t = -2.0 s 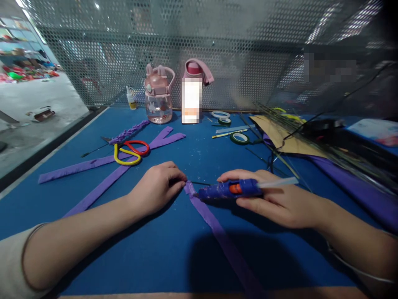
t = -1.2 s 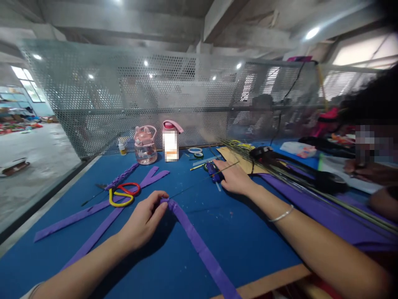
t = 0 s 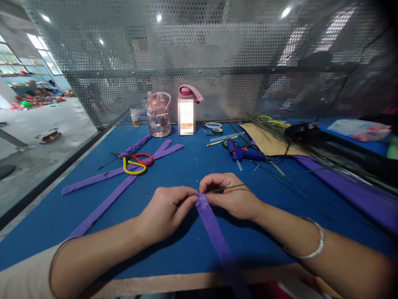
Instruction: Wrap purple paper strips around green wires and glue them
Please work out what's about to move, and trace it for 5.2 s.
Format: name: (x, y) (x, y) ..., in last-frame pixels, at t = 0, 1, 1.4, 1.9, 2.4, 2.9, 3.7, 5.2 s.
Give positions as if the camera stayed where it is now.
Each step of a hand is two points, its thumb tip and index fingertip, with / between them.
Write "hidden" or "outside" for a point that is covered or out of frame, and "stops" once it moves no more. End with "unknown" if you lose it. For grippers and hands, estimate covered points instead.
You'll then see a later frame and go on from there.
purple paper strip wrapped on green wire: (206, 213) (206, 203) (206, 205) (200, 200) (205, 202) (207, 202) (210, 223) (211, 205)
left hand: (197, 198)/(202, 202) (202, 189)/(199, 192) (200, 194)/(199, 198) (188, 186)/(188, 186) (191, 190)/(198, 182) (193, 187)/(202, 187) (208, 207)/(203, 230) (199, 188)/(195, 191)
right hand: (200, 196)/(201, 196) (197, 193)/(199, 190) (197, 193)/(199, 188) (200, 189)/(196, 190) (199, 193)/(195, 194) (201, 192)/(196, 195) (204, 207)/(205, 209) (201, 196)/(208, 203)

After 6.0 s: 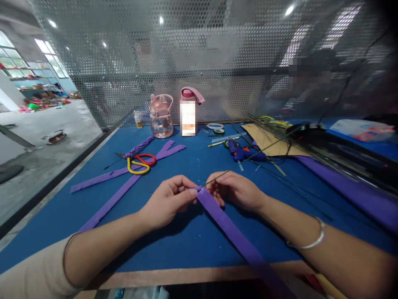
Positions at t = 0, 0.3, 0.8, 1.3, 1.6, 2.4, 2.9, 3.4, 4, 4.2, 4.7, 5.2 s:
purple paper strip wrapped on green wire: (210, 205) (208, 209) (204, 204) (190, 189) (201, 196) (206, 199) stops
left hand: (201, 191)/(196, 193) (205, 194)/(198, 198) (194, 187)/(195, 187) (182, 175)/(181, 175) (193, 180)/(191, 185) (194, 189)/(194, 187) (191, 188)/(198, 181) (194, 186)/(200, 186) (193, 186)/(197, 185) (192, 185)/(195, 185) stops
right hand: (208, 186)/(207, 194) (202, 196)/(202, 195) (202, 190)/(200, 184) (202, 185)/(209, 187) (196, 186)/(198, 183) (198, 188)/(200, 186) (199, 195)/(195, 192) (199, 192)/(194, 193) (197, 192)/(194, 194) (197, 192)/(195, 191) (203, 191)/(197, 187) (198, 192)/(195, 188)

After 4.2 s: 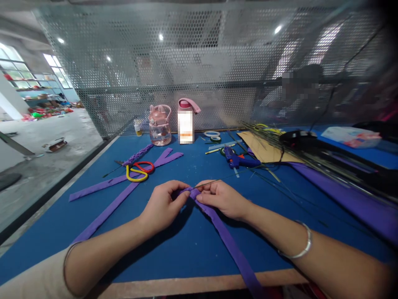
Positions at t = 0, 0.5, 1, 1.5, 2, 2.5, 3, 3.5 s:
purple paper strip wrapped on green wire: (203, 207) (203, 206) (203, 206) (203, 208) (205, 215) (204, 201) (205, 187) (187, 181)
left hand: (189, 192)/(192, 192) (185, 194)/(192, 189) (187, 192)/(191, 190) (185, 189)/(192, 190) (196, 203)/(192, 218) (168, 176)/(173, 173) (172, 170)/(172, 164) (170, 165)/(168, 156)
right hand: (193, 199)/(192, 198) (198, 198)/(193, 194) (193, 198)/(192, 195) (195, 190)/(195, 202) (195, 199)/(198, 208) (198, 184)/(202, 194) (202, 172)/(202, 180) (201, 190)/(216, 198)

